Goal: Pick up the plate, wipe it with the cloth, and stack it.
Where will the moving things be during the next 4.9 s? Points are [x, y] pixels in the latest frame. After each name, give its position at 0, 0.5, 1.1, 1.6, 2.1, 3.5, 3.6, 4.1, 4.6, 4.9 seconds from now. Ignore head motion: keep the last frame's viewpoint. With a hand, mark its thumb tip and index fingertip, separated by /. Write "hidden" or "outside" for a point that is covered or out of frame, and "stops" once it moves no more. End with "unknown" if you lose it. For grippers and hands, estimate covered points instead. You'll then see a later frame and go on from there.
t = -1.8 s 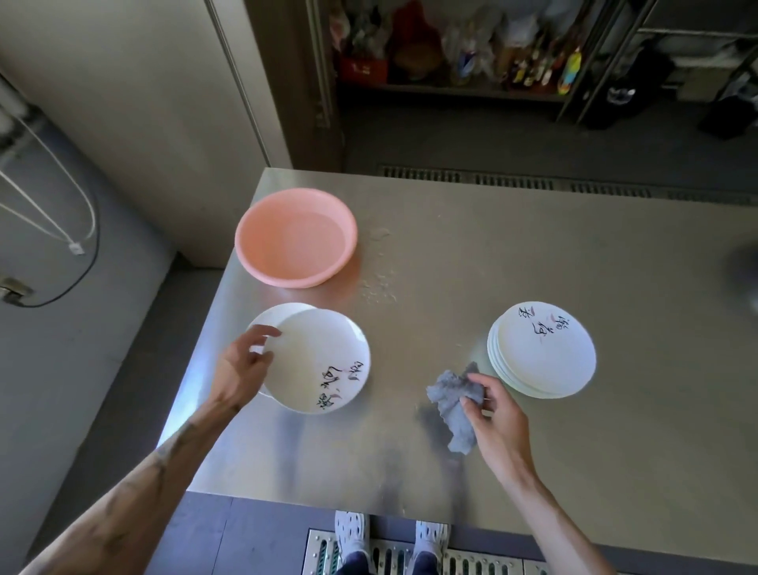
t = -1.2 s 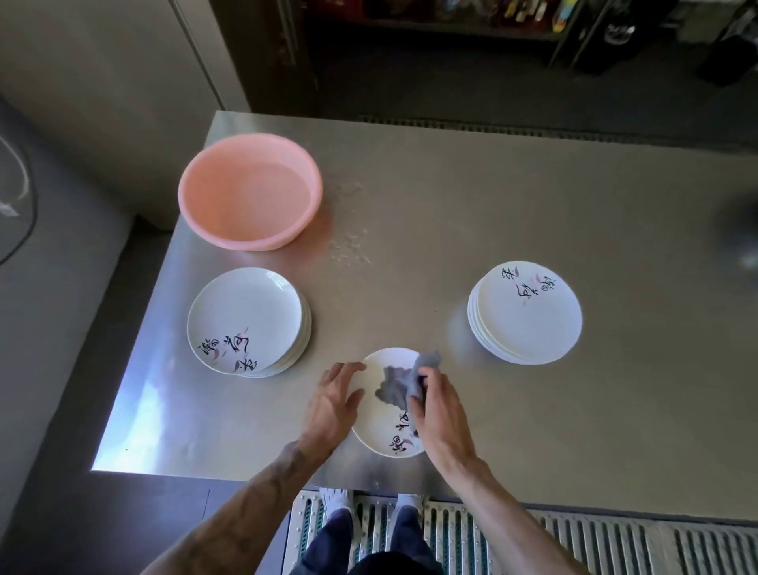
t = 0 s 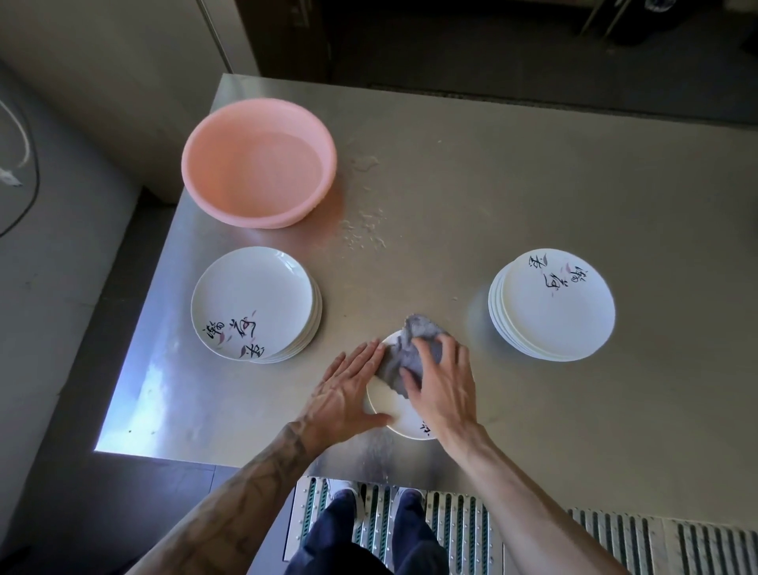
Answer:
grey cloth: [410, 351] [398, 355] [398, 354] [413, 394] [390, 360] [419, 420] [438, 413] [497, 379] [424, 342] [398, 347]
white plate with calligraphy: [418, 385] [419, 382] [419, 382] [419, 382] [418, 381] [420, 383] [422, 384] [434, 364] [420, 383] [419, 382]
left hand: [395, 418]/[379, 341] [395, 418]/[378, 342] [397, 421]/[377, 343] [395, 421]/[376, 341] [396, 422]/[376, 343] [396, 421]/[376, 345] [397, 428]/[378, 350] [396, 393]/[412, 370] [400, 395]/[409, 371] [395, 401]/[406, 383]
right hand: [403, 371]/[418, 344] [392, 380]/[403, 347] [391, 382]/[398, 347] [403, 434]/[415, 400] [382, 388]/[387, 352] [422, 444]/[422, 431] [446, 437]/[445, 420] [509, 389]/[510, 375] [435, 358]/[426, 332] [410, 368]/[399, 337]

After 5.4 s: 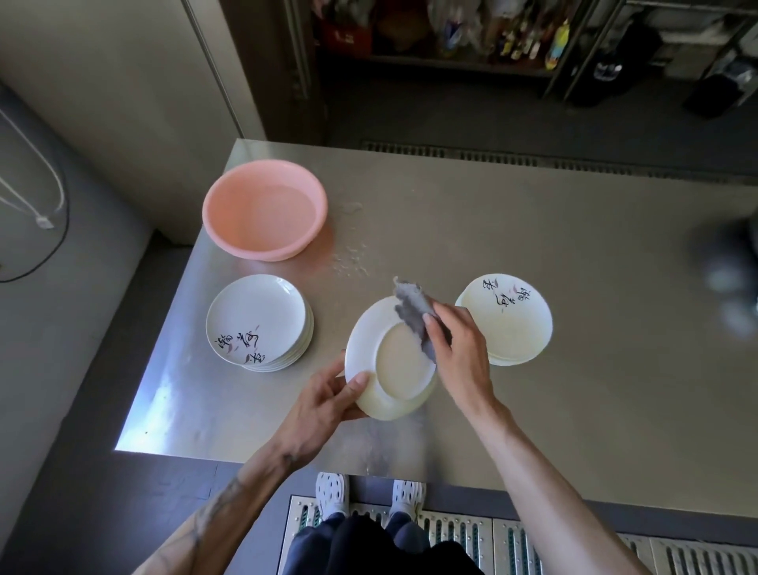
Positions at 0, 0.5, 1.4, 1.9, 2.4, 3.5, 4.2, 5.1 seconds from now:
grey cloth: [418, 314] [417, 352] [431, 325] [361, 333] [399, 318] [426, 352] [552, 339] [556, 337]
white plate with calligraphy: [392, 358] [384, 332] [399, 352] [391, 364] [391, 362] [400, 330] [502, 317] [517, 318]
left hand: [366, 374]/[376, 353] [357, 353]/[366, 333] [372, 373]/[379, 352] [370, 380]/[375, 365] [370, 370]/[378, 349] [377, 354]/[381, 341] [450, 320]/[467, 316] [488, 353]/[496, 289]
right hand: [432, 315]/[425, 304] [421, 363]/[423, 343] [441, 336]/[434, 323] [381, 360]/[360, 333] [415, 329]/[408, 305] [429, 363]/[428, 351] [557, 332]/[547, 324] [576, 343]/[558, 327]

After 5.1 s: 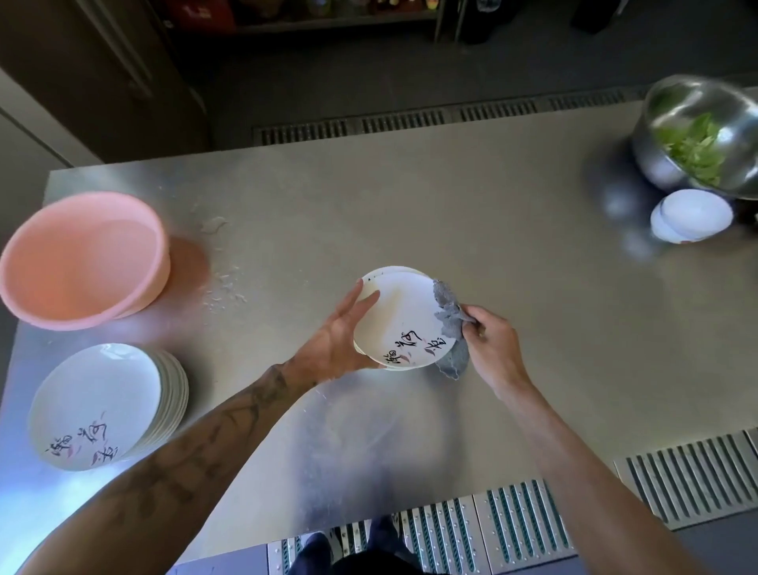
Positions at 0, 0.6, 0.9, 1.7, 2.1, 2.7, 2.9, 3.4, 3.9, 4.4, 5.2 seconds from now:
grey cloth: [451, 327] [444, 328] [442, 327] [428, 327] [300, 395] [288, 413] [292, 411] [299, 402] [275, 412] [286, 388] [305, 406]
white plate with calligraphy: [94, 405] [94, 405] [94, 405] [94, 405] [109, 401] [114, 406] [139, 405] [292, 433] [304, 421] stops
left hand: [382, 366]/[374, 292] [381, 364]/[373, 292] [376, 374]/[369, 292] [321, 364]/[296, 321] [81, 424]/[47, 397] [24, 437]/[48, 410] [53, 435]/[70, 404] [231, 443]/[253, 418] [276, 466]/[254, 405] [279, 469]/[249, 399] [277, 469]/[249, 399]
right hand: [472, 328]/[451, 316] [464, 326]/[444, 311] [458, 324]/[449, 307] [442, 313]/[432, 309] [311, 379]/[297, 377] [300, 397]/[283, 396] [305, 394]/[287, 390] [307, 411]/[303, 398] [276, 436]/[274, 421] [289, 410]/[290, 387] [309, 430]/[312, 403]

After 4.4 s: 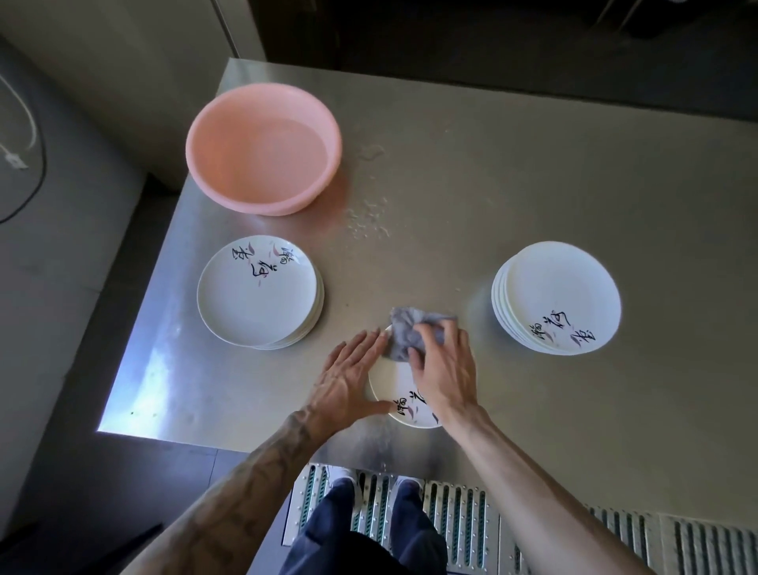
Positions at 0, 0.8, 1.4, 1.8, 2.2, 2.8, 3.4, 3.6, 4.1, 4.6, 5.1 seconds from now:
grey cloth: [415, 332] [430, 356] [385, 369] [395, 369] [396, 381] [437, 362] [431, 388] [400, 391] [455, 365] [484, 380] [491, 388]
white plate with calligraphy: [422, 375] [422, 373] [420, 372] [421, 372] [423, 373] [421, 374] [421, 372] [420, 372] [422, 376] [432, 352] [422, 336]
left hand: [395, 407]/[381, 331] [394, 407]/[380, 330] [394, 409]/[375, 333] [398, 412]/[378, 331] [395, 411]/[379, 329] [396, 411]/[380, 330] [397, 411]/[378, 330] [397, 413]/[378, 331] [393, 426]/[392, 363] [378, 388]/[400, 368] [390, 366]/[413, 350]
right hand: [412, 355]/[419, 333] [429, 380]/[439, 356] [382, 394]/[382, 377] [392, 396]/[391, 370] [399, 411]/[396, 384] [448, 393]/[443, 363] [425, 414]/[430, 386] [404, 418]/[404, 398] [471, 383]/[466, 369] [502, 396]/[502, 381] [507, 405]/[509, 387]

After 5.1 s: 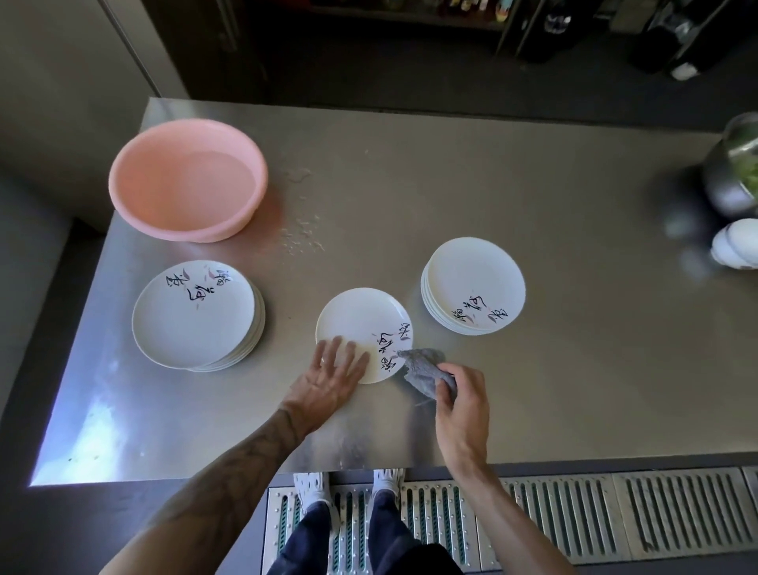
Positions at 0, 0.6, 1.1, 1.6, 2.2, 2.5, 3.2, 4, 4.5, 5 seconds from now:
grey cloth: [426, 371] [375, 307] [356, 322] [393, 315] [379, 355] [374, 356] [335, 304] [353, 352] [436, 353] [530, 308]
white plate with calligraphy: [364, 336] [372, 356] [363, 367] [359, 345] [344, 339] [344, 331] [345, 359] [349, 316] [424, 288] [488, 267]
left hand: [336, 367]/[356, 350] [354, 364]/[359, 364] [341, 372]/[348, 369] [328, 368]/[339, 352] [324, 367]/[334, 353] [324, 361]/[334, 349] [324, 366]/[335, 357] [326, 343]/[336, 347] [388, 311]/[384, 330] [451, 275]/[460, 273]
right hand: [442, 383]/[441, 367] [395, 318]/[387, 301] [373, 321]/[365, 300] [401, 321]/[396, 300] [381, 377]/[387, 347] [376, 384]/[378, 348] [349, 309]/[338, 283] [351, 373]/[356, 344] [441, 358]/[443, 336] [539, 302]/[538, 278]

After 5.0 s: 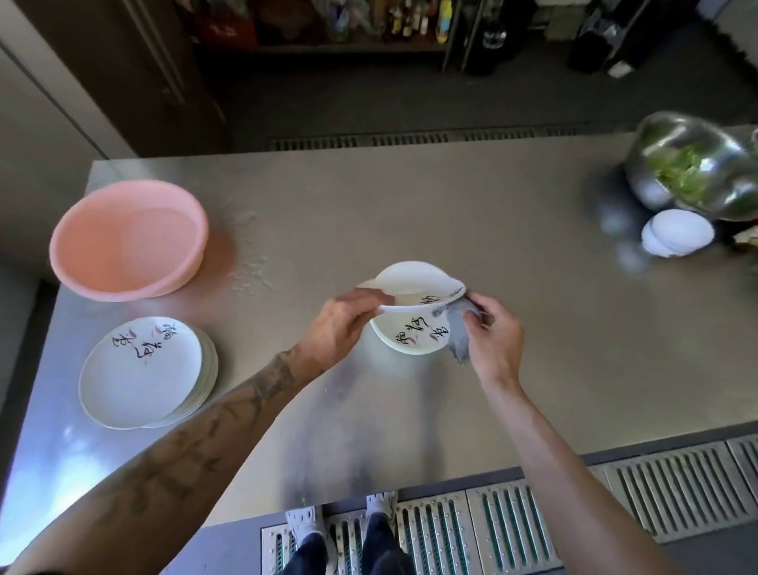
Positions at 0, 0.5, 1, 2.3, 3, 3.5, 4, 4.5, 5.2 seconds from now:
grey cloth: [459, 326] [470, 335] [475, 338] [332, 389] [322, 376] [322, 387] [321, 371] [299, 389] [322, 371]
white plate with calligraphy: [140, 372] [140, 372] [140, 372] [147, 373] [271, 405] [318, 411] [322, 403] stops
left hand: [377, 306]/[389, 302] [386, 321]/[393, 312] [396, 327]/[383, 289] [82, 397]/[103, 376] [205, 407]/[236, 377] [274, 423]/[279, 380] [299, 437]/[281, 371] stops
right hand: [467, 319]/[463, 296] [474, 326]/[459, 307] [487, 335]/[476, 314] [346, 390]/[338, 370] [336, 381]/[328, 364] [322, 412]/[321, 389] [317, 403]/[320, 372] [293, 415]/[288, 391] [321, 394]/[324, 372]

